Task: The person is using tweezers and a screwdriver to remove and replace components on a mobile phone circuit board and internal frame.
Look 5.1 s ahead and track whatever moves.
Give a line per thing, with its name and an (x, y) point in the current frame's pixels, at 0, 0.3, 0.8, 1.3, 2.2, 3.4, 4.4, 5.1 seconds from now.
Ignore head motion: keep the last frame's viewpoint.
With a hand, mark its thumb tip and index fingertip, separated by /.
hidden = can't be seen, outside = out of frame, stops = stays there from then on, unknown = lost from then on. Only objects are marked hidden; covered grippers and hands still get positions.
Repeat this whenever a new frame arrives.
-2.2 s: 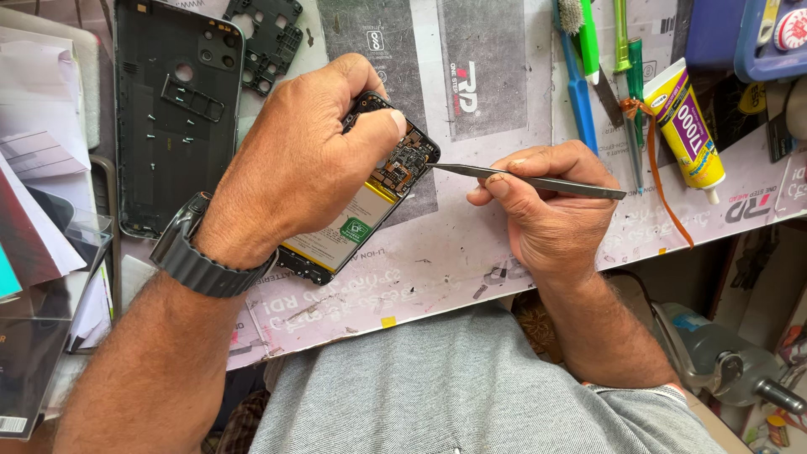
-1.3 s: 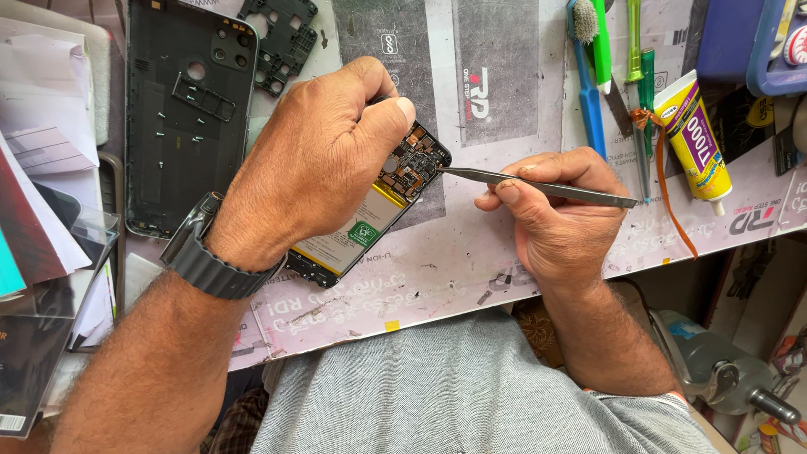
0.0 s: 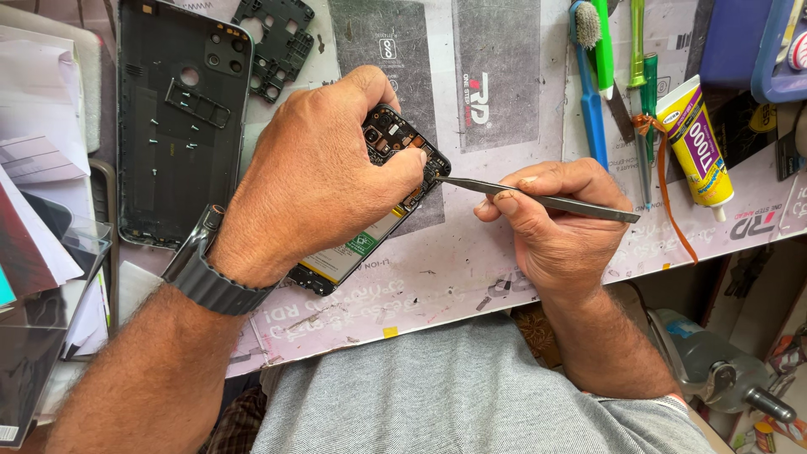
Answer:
left hand: (411, 148)/(382, 133) (415, 156)/(381, 136) (417, 160)/(384, 134) (422, 168)/(380, 139) (410, 163)/(373, 143) (415, 168)/(384, 121) stops
right hand: (510, 195)/(532, 185) (507, 195)/(530, 185) (509, 195)/(530, 191) (510, 195)/(530, 186) (517, 210)/(548, 197) (456, 166)/(458, 152) (459, 165)/(466, 151) (458, 164)/(465, 151)

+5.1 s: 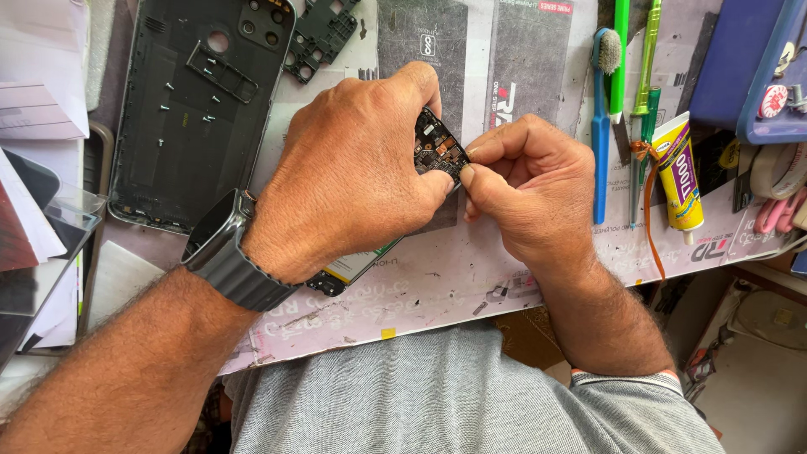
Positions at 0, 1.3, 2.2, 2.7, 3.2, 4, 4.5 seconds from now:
opened phone with exposed circuit board: (383, 202) (384, 201) (385, 201) (381, 203) (368, 190) (374, 183) (372, 181)
left hand: (431, 172)/(421, 128) (433, 163)/(416, 124) (437, 164)/(420, 125) (437, 160)/(416, 122) (435, 129)/(400, 106) (431, 131)/(401, 101) (425, 132)/(399, 101)
right hand: (468, 171)/(477, 159) (472, 167)/(482, 157) (472, 165)/(480, 155) (466, 159)/(473, 150) (452, 128)/(460, 124) (451, 143)/(459, 124) (451, 142)/(463, 126)

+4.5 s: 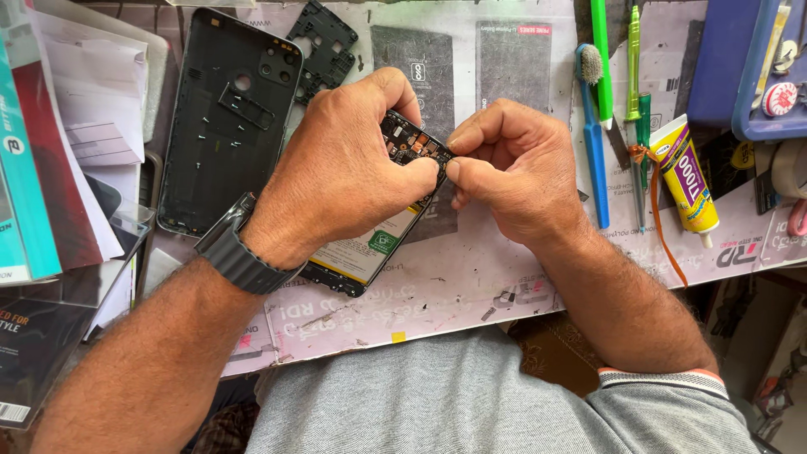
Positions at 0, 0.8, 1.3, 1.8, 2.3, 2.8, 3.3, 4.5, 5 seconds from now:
metal tweezers: (583, 195) (583, 195) (583, 195) (583, 195) (510, 155) (579, 199) (529, 246) (541, 258) (505, 242)
opened phone with exposed circuit board: (378, 206) (382, 208) (380, 208) (416, 179) (384, 207) (406, 191) stops
left hand: (423, 160)/(399, 135) (423, 148)/(413, 130) (427, 153)/(406, 132) (414, 200)/(410, 134) (416, 184)/(420, 123) (414, 216)/(414, 146) (419, 222)/(430, 194) (413, 223)/(419, 206) (412, 224)/(418, 205)
right hand: (452, 167)/(462, 152) (458, 161)/(465, 148) (452, 162)/(459, 151) (439, 167)/(440, 153) (510, 144)/(519, 141) (588, 213)/(542, 175) (469, 229)/(485, 218) (501, 242)/(508, 234) (506, 264)/(507, 246)

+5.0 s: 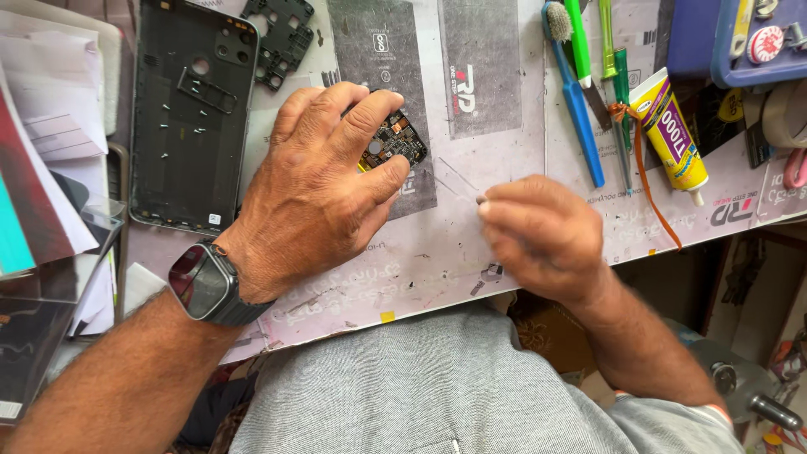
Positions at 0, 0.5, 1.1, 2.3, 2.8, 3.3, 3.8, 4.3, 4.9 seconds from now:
metal tweezers: (482, 199) (482, 215) (491, 176) outside (451, 3) (470, 154) (485, 271) (427, 240) (425, 250)
opened phone with exposed circuit board: (381, 151) (371, 152) (345, 160) (361, 161) (356, 173) (353, 203) (354, 224) (352, 211) (356, 221)
left hand: (391, 191)/(395, 170) (381, 193)/(378, 123) (365, 198)/(368, 139) (374, 190)/(366, 121) (368, 201)/(365, 110) (367, 223)/(360, 181) (381, 261)/(368, 235) (375, 259)/(368, 226) (377, 269)/(370, 236)
right hand: (490, 226)/(489, 207) (491, 242)/(477, 223) (494, 146)/(458, 143) outside outside (478, 32)/(445, 50) (462, 243)/(454, 246) (441, 252)/(442, 256) (440, 264)/(442, 271)

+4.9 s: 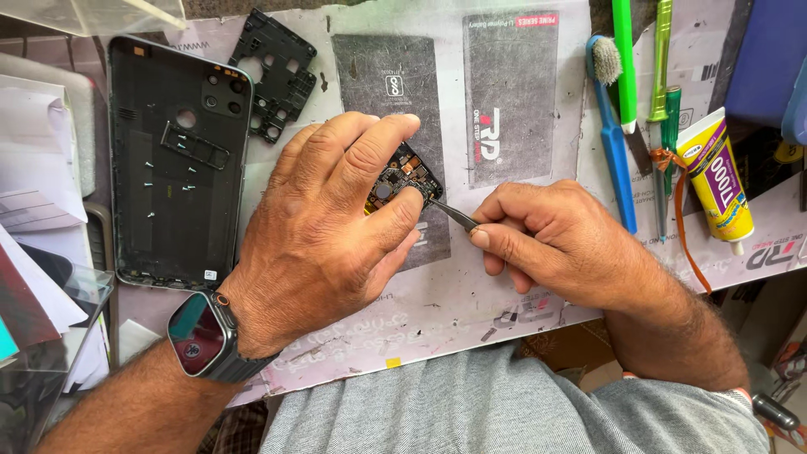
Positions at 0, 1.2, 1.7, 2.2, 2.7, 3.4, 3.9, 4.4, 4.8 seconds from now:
metal tweezers: (464, 221) (460, 223) (457, 221) (460, 216) (454, 207) (454, 210) stops
opened phone with exposed circuit board: (391, 185) (389, 188) (389, 187) (392, 184) (403, 202) (392, 202) stops
left hand: (411, 240)/(407, 203) (410, 243)/(404, 203) (409, 244)/(397, 204) (410, 240)/(400, 189) (402, 183)/(404, 160) (410, 170)/(416, 161) (416, 177)/(415, 163) (423, 181)/(413, 165) (423, 180)/(412, 163)
right hand: (480, 236)/(479, 245) (471, 236)/(475, 248) (471, 235)/(475, 249) (475, 228)/(478, 249) (468, 217)/(471, 240) (469, 221)/(472, 243) stops

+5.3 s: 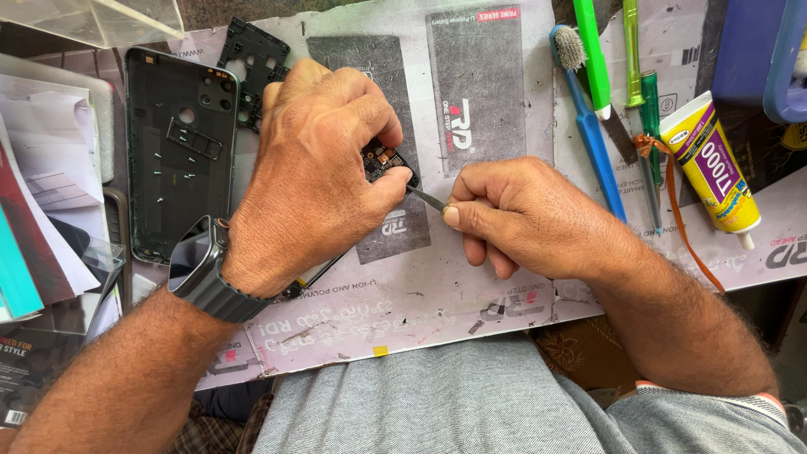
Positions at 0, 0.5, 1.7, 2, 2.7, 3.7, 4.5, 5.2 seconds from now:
metal tweezers: (435, 203) (435, 209) (440, 221) (444, 210) (495, 222) (513, 223) (513, 217) (516, 217)
opened phone with exposed circuit board: (368, 189) (368, 188) (343, 226) (334, 226) (347, 199) (354, 188) (360, 187) (361, 187)
left hand: (398, 168)/(385, 151) (397, 167)/(384, 152) (393, 166)/(387, 158) (370, 142)/(374, 127) (384, 241)/(374, 191) (386, 240)/(364, 168) stops
right hand: (448, 212)/(456, 233) (449, 220)/(456, 234) (456, 232)/(462, 243) (461, 224)/(461, 233) (487, 217)/(470, 152) (482, 214)/(477, 182) (477, 210)/(484, 197) (477, 206)/(488, 195)

